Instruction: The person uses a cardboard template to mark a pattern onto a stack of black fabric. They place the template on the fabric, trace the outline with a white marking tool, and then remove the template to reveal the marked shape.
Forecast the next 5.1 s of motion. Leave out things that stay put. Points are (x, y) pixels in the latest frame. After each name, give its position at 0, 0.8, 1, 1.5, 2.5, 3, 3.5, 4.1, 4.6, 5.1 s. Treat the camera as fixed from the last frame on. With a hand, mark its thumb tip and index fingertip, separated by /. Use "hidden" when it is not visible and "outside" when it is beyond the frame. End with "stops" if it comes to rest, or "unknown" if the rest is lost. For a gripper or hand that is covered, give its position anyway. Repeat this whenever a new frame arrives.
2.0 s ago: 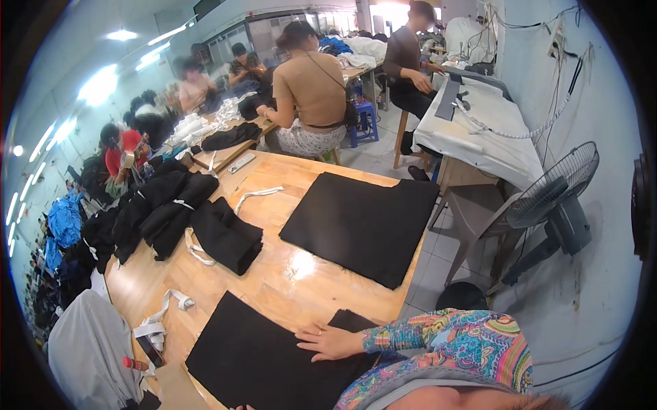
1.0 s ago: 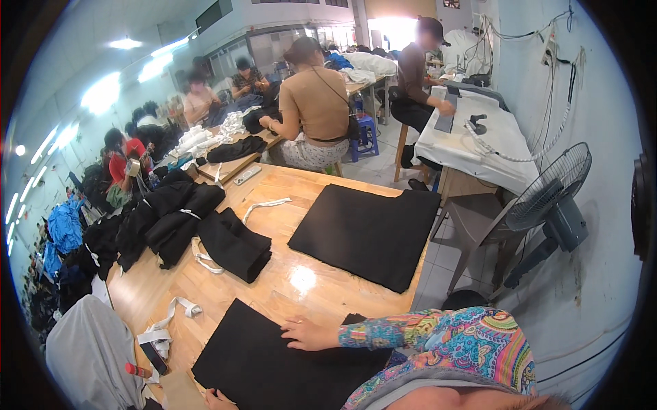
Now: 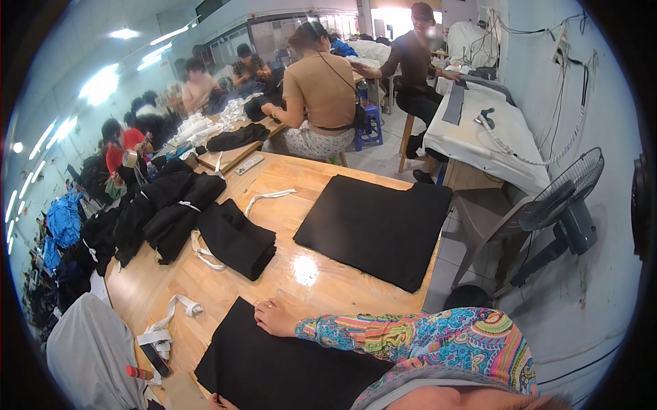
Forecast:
brown cardboard template with pocket cutout: (183, 396) (183, 396) (183, 396) (183, 396) (183, 396) (183, 396) (183, 396) (183, 396) (169, 409) (251, 369)
thin white marking pen: hidden (241, 363) (278, 345) (275, 337) (255, 354) hidden hidden hidden hidden outside
black cut fabric panel: (285, 366) (295, 364) (296, 363) (303, 361) (306, 357) (297, 368) (263, 386) stops
left hand: (223, 397)/(215, 394) (246, 362)/(239, 358) (287, 340)/(279, 339) (282, 332)/(277, 333) (263, 348)/(261, 352) (204, 408)/(209, 405) outside/(203, 408) outside outside outside
right hand: (259, 326)/(258, 320) (370, 340)/(371, 328) (370, 336)/(373, 327) (369, 334)/(374, 330) (375, 328)/(377, 322) (345, 359)/(338, 350) (343, 365)/(333, 347) (341, 347)/(336, 329) (314, 357)/(301, 332) (351, 298)/(338, 284)

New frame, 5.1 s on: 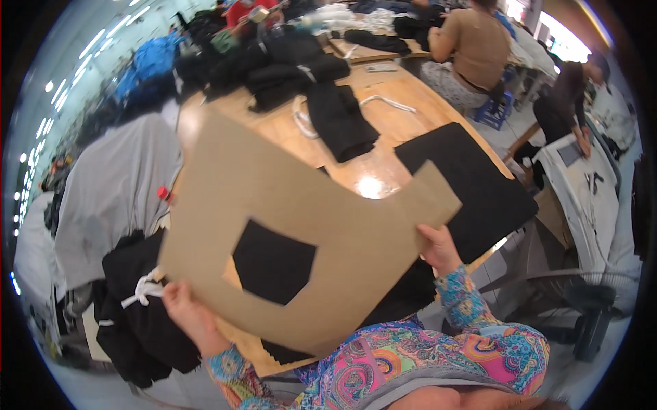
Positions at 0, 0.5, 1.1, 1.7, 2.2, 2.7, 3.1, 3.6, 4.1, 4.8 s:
brown cardboard template with pocket cutout: (298, 234) (320, 266) (304, 267) (302, 261) (301, 262) (293, 267) (296, 270) (292, 274) (292, 274) (299, 266)
thin white marking pen: (162, 286) (238, 248) (262, 284) (258, 282) (255, 278) (275, 324) (280, 339) (278, 339) (279, 340) (271, 328)
left hand: (180, 285)/(177, 287) (244, 243)/(238, 241) (269, 279)/(259, 280) (264, 272)/(259, 274) (263, 270)/(258, 272) (278, 317)/(274, 320) (281, 333)/(278, 336) (280, 332)/(277, 337) (280, 333)/(276, 337) (279, 326)/(270, 323)
right hand: (420, 228)/(415, 209) (443, 256)/(439, 251) (293, 230)/(285, 215) (256, 237)/(252, 215) (255, 236)/(251, 213) unknown

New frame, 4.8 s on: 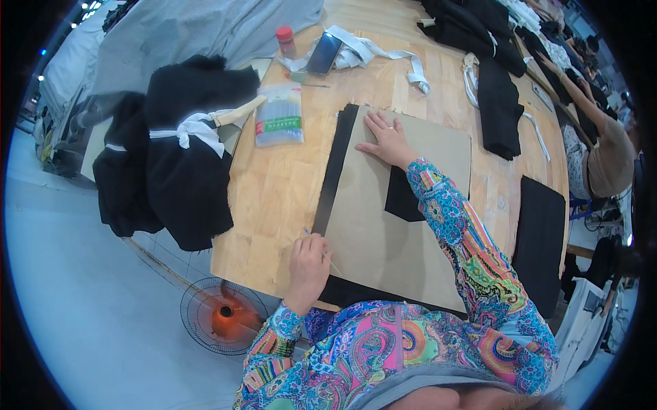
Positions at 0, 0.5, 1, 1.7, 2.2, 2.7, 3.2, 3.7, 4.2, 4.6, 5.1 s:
brown cardboard template with pocket cutout: (400, 213) (398, 213) (422, 207) stops
thin white marking pen: (321, 251) (358, 214) (354, 211) (410, 164) (379, 148) (387, 146) (380, 136) (378, 136) (372, 135) (414, 142) (437, 191)
left hand: (331, 253)/(325, 246) (363, 217)/(361, 206) (359, 212)/(355, 205) (422, 160)/(420, 158) (392, 144)/(393, 140) (397, 142)/(399, 145) (392, 138)/(395, 133) (392, 136)/(394, 132) (387, 136)/(389, 131) (431, 143)/(432, 141) (461, 189)/(460, 188)
right hand: (358, 148)/(367, 117) (353, 149)/(363, 118) (440, 202)/(442, 174) (429, 204)/(432, 181) (411, 180)/(411, 173) (396, 182)/(401, 160) (400, 186)/(407, 158) (409, 192)/(415, 156) (403, 184)/(408, 151) (409, 189)/(416, 157) (407, 178)/(411, 158)

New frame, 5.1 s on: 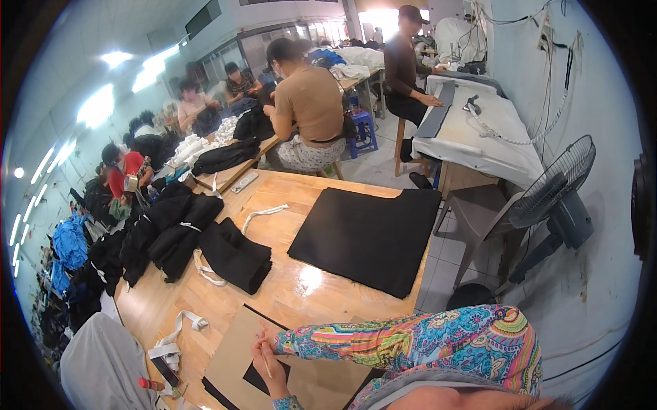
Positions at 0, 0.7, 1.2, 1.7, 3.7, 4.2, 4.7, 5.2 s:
thin white marking pen: (265, 362) hidden hidden hidden (244, 371) (257, 357) (257, 356) (236, 387)
left hand: (267, 342)/(270, 339) (254, 384)/(255, 378) (242, 400)/(246, 393) outside/(258, 404) (244, 365)/(244, 363) (258, 352)/(258, 353) (259, 351)/(259, 351) (241, 378)/(242, 378)
right hand: (279, 352)/(265, 342) (269, 334)/(269, 332) (282, 357)/(262, 344) (264, 349)/(266, 349) (287, 349)/(269, 344) (298, 350)/(263, 341) stops

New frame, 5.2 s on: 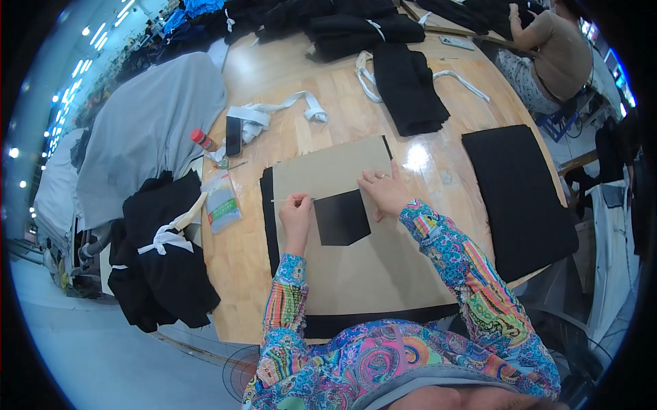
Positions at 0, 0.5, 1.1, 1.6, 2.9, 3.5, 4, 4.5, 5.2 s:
thin white marking pen: (294, 199) (300, 201) (301, 201) (302, 202) (331, 246) (313, 247) (346, 242) (356, 237) (335, 247)
left hand: (308, 195)/(308, 194) (309, 198)/(308, 198) (309, 198)/(307, 198) (308, 199)/(306, 199) (341, 244)/(340, 242) (323, 243)/(322, 241) (353, 240)/(353, 239) (366, 236)/(366, 233) (343, 247)/(342, 243)

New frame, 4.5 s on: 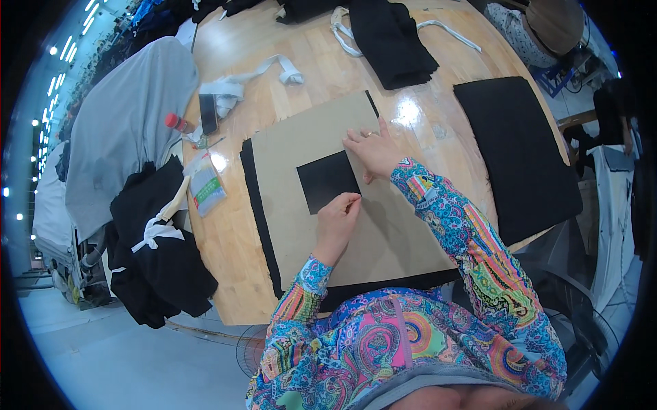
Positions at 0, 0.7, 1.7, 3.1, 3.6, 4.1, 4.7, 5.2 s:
brown cardboard template with pocket cutout: (344, 195) (344, 195) (344, 195) (345, 206) (296, 226) (167, 237) (213, 215) (213, 215)
thin white marking pen: (347, 203) (325, 216) (333, 157) (278, 248) hidden hidden (307, 282) (300, 258)
black cut fabric panel: (328, 181) (328, 181) (328, 181) (328, 181) (328, 181) (328, 181) (350, 216) (358, 210)
left hand: (357, 201)/(357, 198) (334, 214)/(332, 210) (341, 156)/(339, 153) (291, 243)/(278, 245) (247, 261)/(236, 271) (177, 281)/(172, 285) (319, 277)/(312, 279) (314, 272)/(305, 265)
right hand: (374, 179)/(349, 140) (375, 179)/(349, 140) (372, 177)/(346, 141) (366, 245)/(367, 212) (378, 250)/(381, 222) (394, 278)/(392, 269) (385, 268)/(387, 265) (366, 282)/(365, 253)

